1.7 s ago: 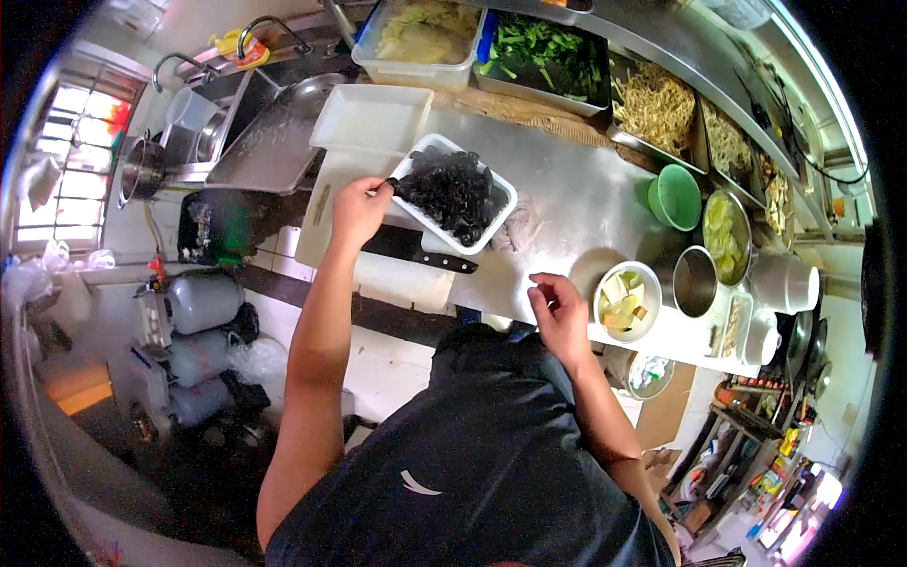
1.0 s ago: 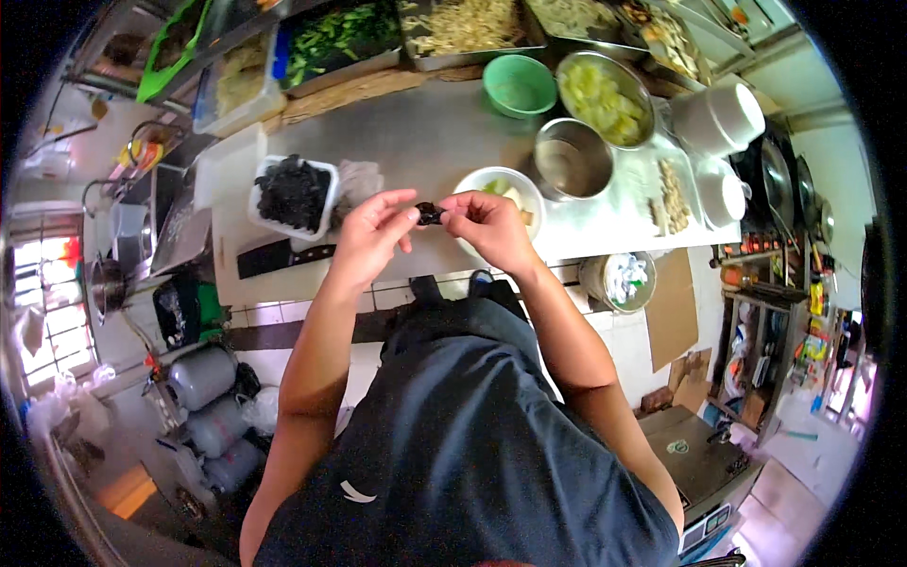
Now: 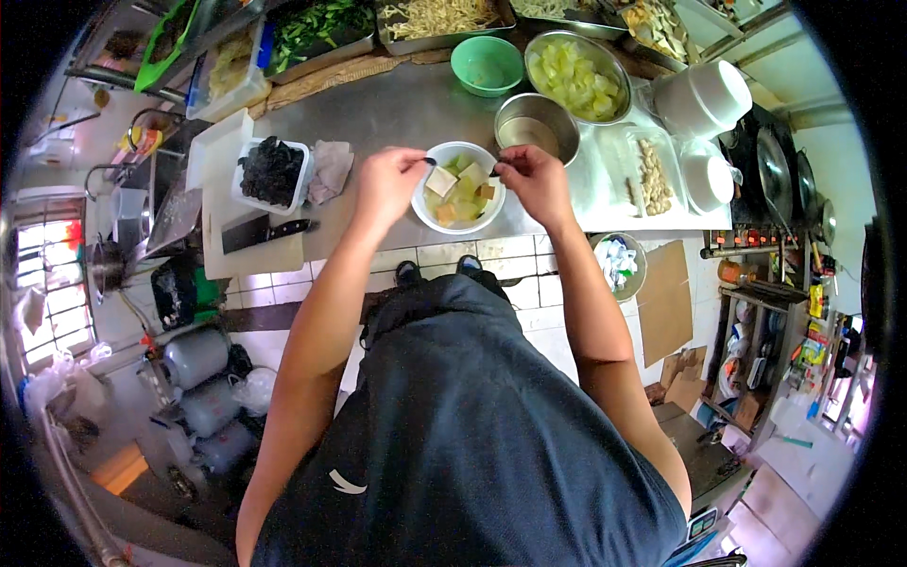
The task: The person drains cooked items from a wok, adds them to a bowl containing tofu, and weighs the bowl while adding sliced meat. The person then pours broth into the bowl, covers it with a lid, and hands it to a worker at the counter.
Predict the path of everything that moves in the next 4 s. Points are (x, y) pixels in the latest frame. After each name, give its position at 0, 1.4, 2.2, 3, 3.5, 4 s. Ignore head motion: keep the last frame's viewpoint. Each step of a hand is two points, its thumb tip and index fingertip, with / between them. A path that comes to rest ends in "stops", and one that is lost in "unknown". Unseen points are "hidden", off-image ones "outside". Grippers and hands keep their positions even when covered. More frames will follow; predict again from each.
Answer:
black wood ear mushroom piece: (429, 162) (421, 179) (421, 179) hidden hidden hidden
black wood ear mushroom piece: hidden hidden hidden (350, 178) (415, 188) (415, 188)
left hand: (425, 165)/(422, 153) (355, 225)/(352, 210) (271, 145)/(267, 128) (332, 174)/(345, 171) (247, 301)/(244, 268) (286, 345)/(281, 333)
right hand: (499, 166)/(502, 156) (499, 196)/(497, 186) (395, 252)/(390, 235) (370, 194)/(379, 159) (509, 123)/(517, 113) (527, 240)/(528, 229)

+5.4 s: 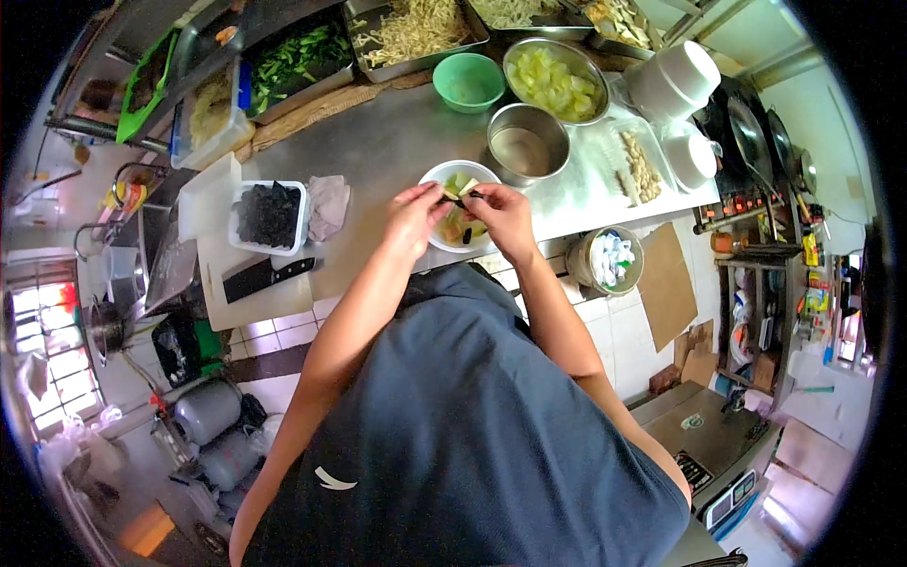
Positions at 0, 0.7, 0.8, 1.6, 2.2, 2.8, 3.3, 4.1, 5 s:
black wood ear mushroom piece: hidden hidden hidden (269, 189) (394, 231) hidden hidden hidden hidden
black wood ear mushroom piece: hidden hidden hidden hidden hidden hidden hidden (279, 206) (442, 258)
left hand: (443, 190)/(445, 186) (161, 307)/(184, 305) (196, 285)/(205, 291) (270, 194)/(271, 198) (384, 239)/(388, 223) (415, 226)/(407, 199) (248, 284)/(248, 282) (275, 195)/(280, 198) (437, 239)/(441, 241)
right hand: (468, 201)/(466, 196) (650, 172)/(652, 152) (585, 171)/(583, 152) (362, 246)/(365, 229) (399, 240)/(398, 223) (522, 171)/(525, 159) (461, 177)/(464, 160) (415, 269)/(419, 255) (465, 245)/(458, 240)

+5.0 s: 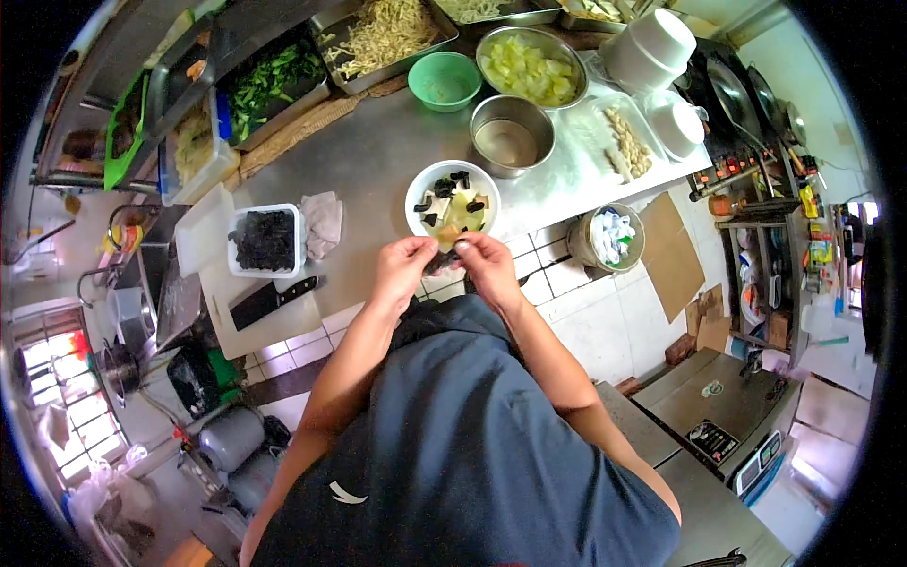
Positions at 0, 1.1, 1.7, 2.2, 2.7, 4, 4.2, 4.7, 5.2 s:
black wood ear mushroom piece: (442, 261) (420, 226) (400, 220) (446, 228) (472, 268) hidden hidden hidden hidden
black wood ear mushroom piece: hidden hidden hidden hidden hidden (285, 234) (278, 241) (423, 277) (469, 266)
left hand: (434, 242)/(439, 244) (407, 225)/(404, 214) (389, 225)/(382, 214) (439, 239)/(440, 221) (440, 259)/(441, 252) (283, 351)/(277, 344) (272, 299)/(259, 279) (417, 279)/(420, 275) (461, 262)/(464, 259)
right hand: (463, 244)/(455, 241) (442, 209)/(445, 194) (489, 203)/(488, 183) (451, 236)/(450, 229) (481, 269)/(477, 260) (287, 230)/(292, 226) (283, 238)/(286, 237) (426, 278)/(424, 277) (478, 261)/(475, 256)

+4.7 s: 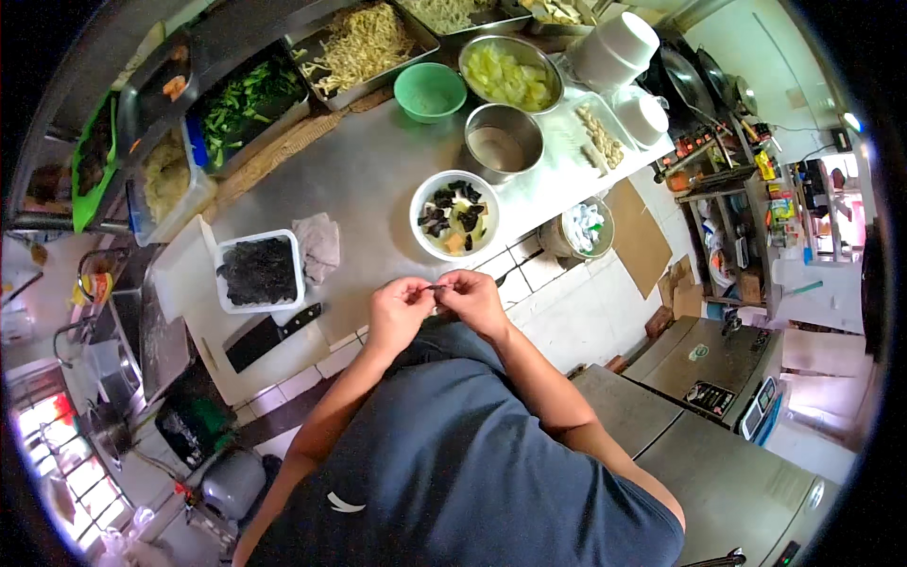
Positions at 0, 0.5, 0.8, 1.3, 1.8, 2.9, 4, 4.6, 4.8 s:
black wood ear mushroom piece: (435, 289) (478, 272) hidden hidden hidden hidden hidden hidden hidden
left hand: (428, 292)/(430, 289) (470, 270)/(471, 267) (454, 258)/(444, 225) (307, 464)/(276, 431) (346, 452)/(342, 431) (607, 553)/(648, 515) (469, 408)/(472, 371) (423, 393)/(433, 360) (433, 392)/(433, 366)
right hand: (439, 290)/(436, 289) (486, 267)/(482, 262) (487, 223)/(481, 206) (640, 281)/(631, 247) (588, 394)/(591, 363) (736, 495)/(760, 459) (683, 382)/(694, 346) (681, 372)/(662, 346) (595, 365)/(592, 346)

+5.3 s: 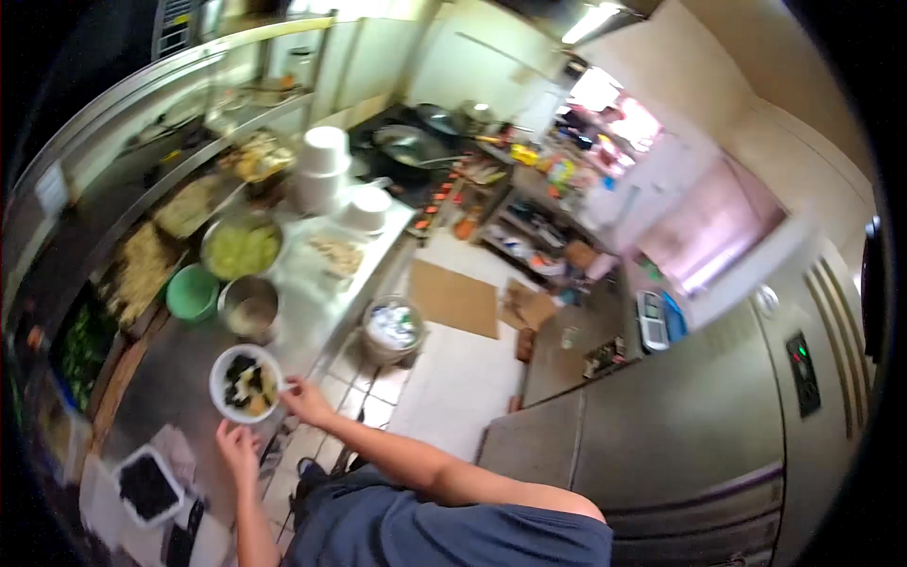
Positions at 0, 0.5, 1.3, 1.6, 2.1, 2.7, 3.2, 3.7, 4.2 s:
white bowl with tofu and vegetables: (247, 384) (247, 384) (247, 384) (247, 384) (247, 384) (247, 384) (252, 388) (302, 390) (447, 355)
black wood ear mushroom piece: hidden hidden hidden (152, 479) (252, 447) (256, 387) hidden hidden hidden
left hand: (248, 429)/(232, 419) (223, 492)/(224, 485) (145, 487)/(145, 487) (154, 481)/(145, 479) (250, 456)/(248, 443) (248, 402)/(239, 389) (238, 477)/(246, 486) (191, 423)/(194, 423) (85, 190)/(53, 209)
right hand: (284, 396)/(290, 382) (300, 415)/(300, 416) (291, 451)/(285, 441) (233, 460)/(227, 449) (253, 450)/(254, 449) (274, 385)/(273, 372) (286, 396)/(291, 401) (338, 398)/(332, 393) (473, 381)/(463, 378)

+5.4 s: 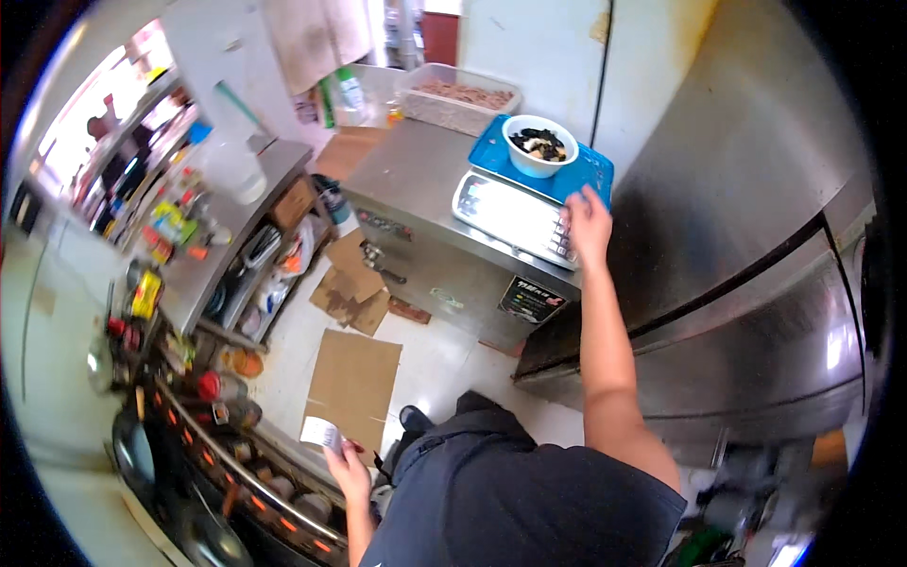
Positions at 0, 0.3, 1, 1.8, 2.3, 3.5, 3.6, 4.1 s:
printed paper order slip: (323, 434) (284, 290) (285, 206) (271, 134) (273, 131) (301, 164) stops
handful of sliced meat: hidden hidden hidden (470, 101) (485, 91) (551, 58) (564, 80) (544, 147)
left hand: (345, 443)/(349, 439) (286, 316)/(294, 311) (306, 226)/(301, 222) (258, 138)/(291, 128) (259, 136)/(296, 124) (285, 155)/(314, 158) stops
right hand: (570, 199)/(581, 187) (555, 277)/(566, 243) (476, 83)/(482, 72) (477, 101)/(475, 95) (488, 80)/(486, 77) (559, 52)/(558, 44) (573, 71)/(571, 63) (549, 152)/(554, 140)

